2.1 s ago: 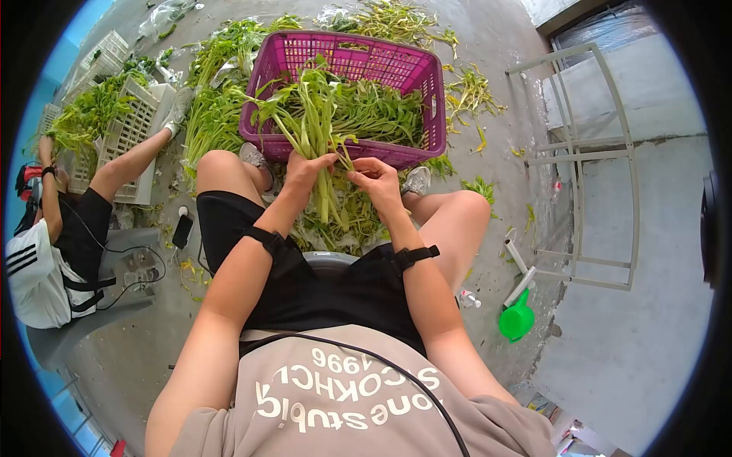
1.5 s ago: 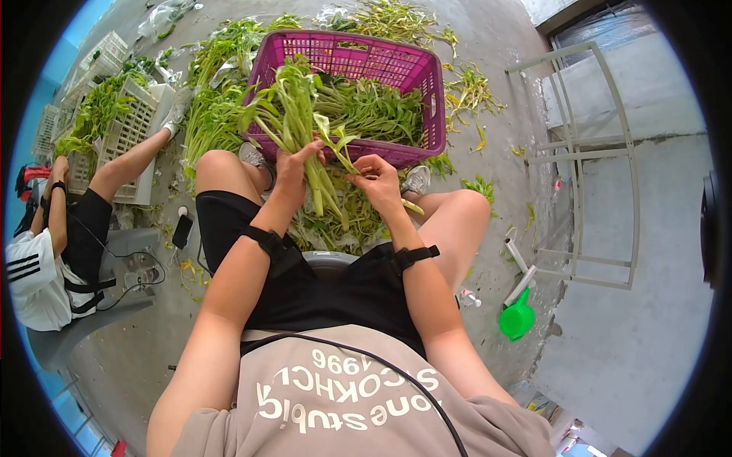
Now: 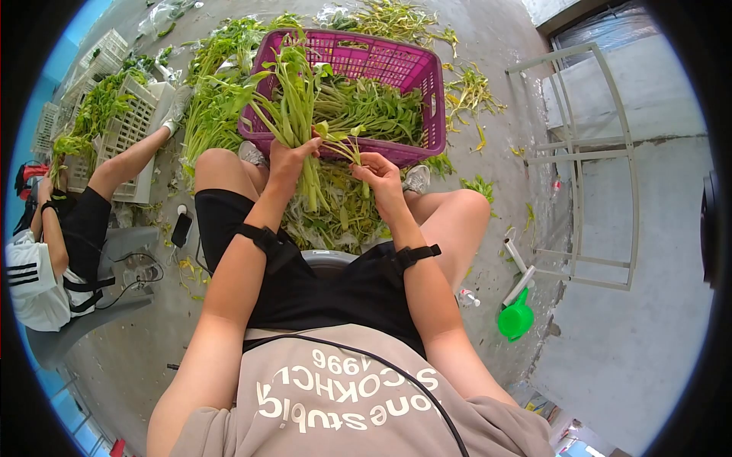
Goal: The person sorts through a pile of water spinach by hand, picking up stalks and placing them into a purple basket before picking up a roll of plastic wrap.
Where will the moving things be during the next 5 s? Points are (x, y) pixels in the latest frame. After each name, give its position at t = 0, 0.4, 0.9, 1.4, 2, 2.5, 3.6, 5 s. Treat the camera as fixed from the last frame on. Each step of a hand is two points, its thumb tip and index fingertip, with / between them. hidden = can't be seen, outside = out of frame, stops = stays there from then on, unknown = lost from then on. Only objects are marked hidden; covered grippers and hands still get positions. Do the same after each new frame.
bunch of water spinach: (294, 114) (312, 120) (315, 124) (315, 122) (313, 122) (290, 111) (338, 134) (338, 137)
water spinach stalk: (359, 163) (354, 170) (350, 173) (352, 171) (350, 173) (355, 169) (385, 171) (364, 155)
left hand: (319, 139)/(316, 131) (333, 149)/(329, 140) (337, 155)/(336, 148) (335, 156)/(335, 146) (329, 156)/(334, 142) (310, 140)/(307, 137) (346, 169)/(344, 164) (353, 180)/(345, 173)
right hand: (356, 166)/(356, 156) (347, 175)/(348, 164) (345, 179)/(347, 167) (347, 178)/(348, 167) (344, 178)/(344, 167) (351, 172)/(348, 169) (405, 148)/(396, 143) (363, 166)/(365, 169)

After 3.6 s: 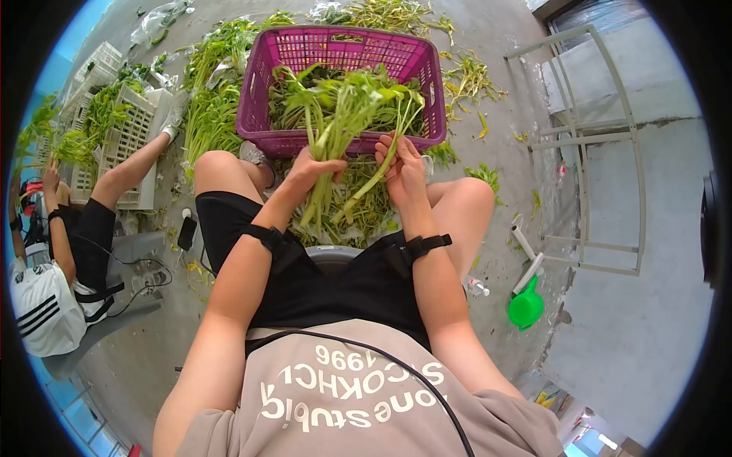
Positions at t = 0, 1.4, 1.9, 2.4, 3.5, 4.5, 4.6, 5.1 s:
bunch of water spinach: (335, 128) (335, 131) (314, 124) (321, 123) (321, 125) (330, 127) (332, 126) (414, 129)
water spinach stalk: (385, 163) (363, 147) hidden hidden hidden hidden hidden hidden
left hand: (345, 163)/(343, 158) (353, 174)/(345, 167) (333, 150)/(328, 148) (339, 151)/(336, 146) (343, 158)/(340, 144) (355, 164)/(355, 145) (356, 161)/(357, 143) (370, 184)/(369, 161)
right hand: (404, 138)/(394, 134) (363, 159)/(365, 162) (356, 157)/(362, 160) (356, 155)/(356, 149) (319, 192)/(327, 145) (326, 198)/(324, 183) (331, 197)/(328, 181) (380, 147)/(382, 146)

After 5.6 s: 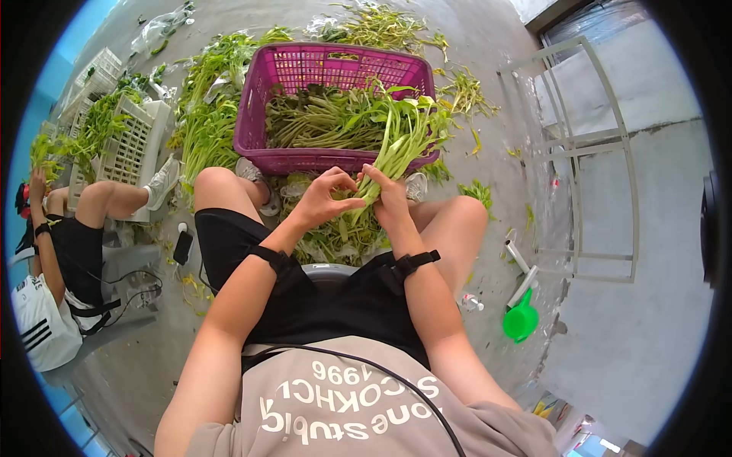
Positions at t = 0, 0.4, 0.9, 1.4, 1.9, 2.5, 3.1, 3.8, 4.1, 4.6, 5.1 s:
bunch of water spinach: (398, 149) (392, 143) (388, 146) (396, 151) (375, 157) (371, 166) (376, 137) (358, 137) (363, 147) (367, 152) (411, 128)
water spinach stalk: hidden hidden hidden hidden hidden (359, 175) (329, 133) (340, 149) (305, 146) (297, 153) (219, 54)
left hand: (360, 201)/(353, 188) (360, 204)/(356, 198) (359, 197)/(361, 196) (354, 188)/(356, 195) (349, 180)/(349, 189) (351, 193)/(349, 198) (300, 145)/(314, 152) (332, 171)/(334, 174) (288, 155)/(284, 152) (267, 149)/(264, 146) (179, 89)/(181, 85)
right hand: (368, 168)/(369, 165) (366, 170)/(367, 165) (365, 169)/(367, 164) (369, 163)/(378, 157) (360, 178)/(359, 165) (357, 186)/(357, 176) (363, 190)/(367, 179) (377, 187)/(378, 176) (401, 187)/(401, 174) (407, 192)/(405, 178) (404, 177)/(406, 171)

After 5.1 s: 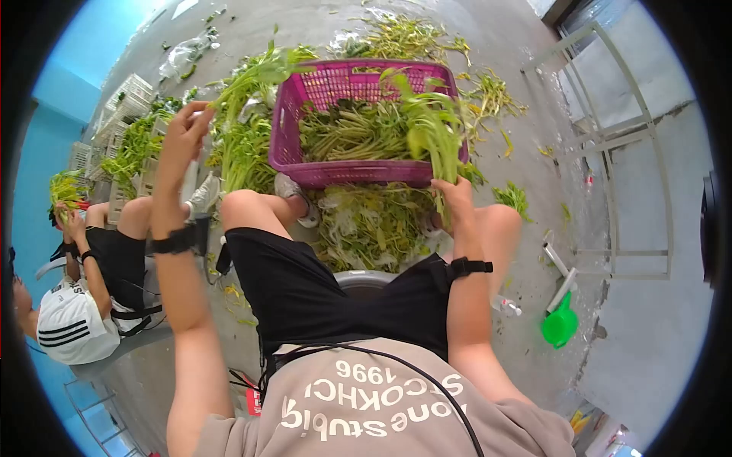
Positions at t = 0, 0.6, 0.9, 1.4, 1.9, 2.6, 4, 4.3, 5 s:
bunch of water spinach: (436, 135) (408, 145) (407, 147) (400, 150) (421, 154) (408, 155) (423, 148) (419, 148) (433, 158)
water spinach stalk: (244, 80) (361, 138) (376, 137) (374, 151) hidden hidden hidden hidden hidden
left hand: (211, 114)/(213, 109) (364, 153)/(367, 141) (374, 156)/(371, 147) (371, 183)/(371, 186) (345, 168)/(352, 185) (373, 197)/(373, 187) (370, 186)/(381, 193) (371, 189)/(377, 191) (366, 192)/(369, 192)
right hand: (433, 183)/(435, 177) (379, 188)/(383, 177) (377, 189)/(381, 179) (376, 193)/(381, 185) (394, 180)/(399, 174) (394, 178)/(388, 173) (394, 177)/(393, 172) (391, 180)/(391, 173) (409, 173)/(409, 169)

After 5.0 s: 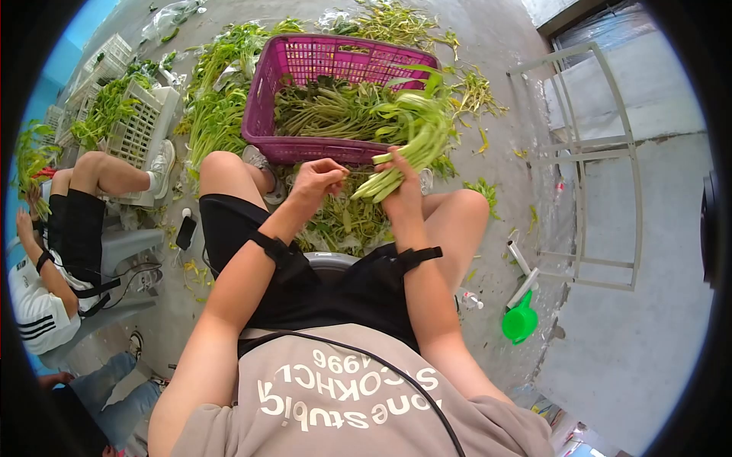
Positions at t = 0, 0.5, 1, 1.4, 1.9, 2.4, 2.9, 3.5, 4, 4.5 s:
bunch of water spinach: (416, 144) (383, 130) (385, 139) (391, 137) (425, 135) (425, 133) (404, 118) (414, 144) (407, 139) (379, 134)
small bunch of water spinach: hidden hidden (326, 111) (349, 126) (364, 144) (353, 135) (342, 141) (338, 148) (346, 125) (335, 130)
left hand: (342, 171)/(346, 172) (345, 154)/(350, 152) (325, 149)/(323, 148) (344, 165)/(342, 163) (354, 179)/(356, 179) (349, 178)/(349, 182) (346, 182)/(342, 187) (339, 190)/(335, 198) (340, 160)/(340, 169) (345, 156)/(346, 161)
right hand: (391, 156)/(390, 152) (358, 173)/(361, 164) (358, 168)/(361, 162) (364, 161)/(369, 156) (383, 151)/(393, 150) (379, 154)/(389, 151) (356, 167)/(369, 164) (375, 162)/(386, 159) (368, 167)/(375, 165) (347, 172)/(351, 165)

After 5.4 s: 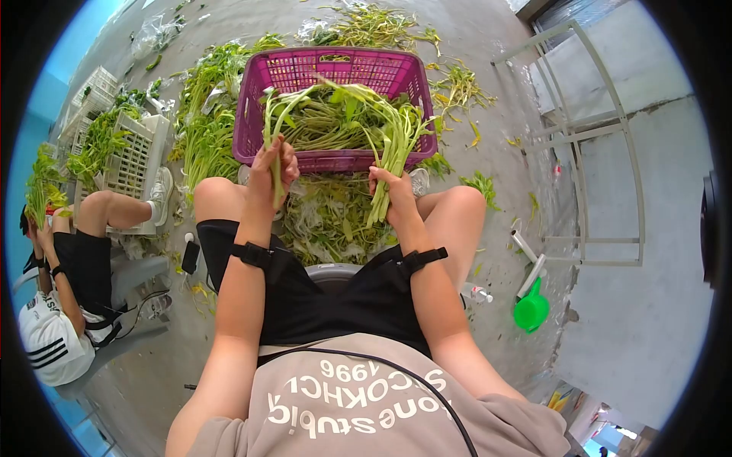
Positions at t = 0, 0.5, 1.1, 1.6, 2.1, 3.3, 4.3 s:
bunch of water spinach: (396, 143) (393, 142) (362, 143) (377, 158) (370, 147) (411, 138) (376, 147)
small bunch of water spinach: (274, 126) (238, 139) (313, 137) (291, 134) (321, 137) (307, 157) (309, 149)
left hand: (279, 138)/(287, 136) (254, 144)/(255, 146) (331, 159)/(330, 168) (311, 148)/(314, 161) (335, 164)/(334, 171) (324, 178)/(323, 184) (326, 166)/(330, 168)
right hand: (373, 168)/(375, 166) (375, 167)/(373, 163) (346, 184)/(345, 177) (359, 174)/(359, 170) (341, 187)/(345, 178) (375, 164)/(380, 155) (352, 179)/(353, 174)

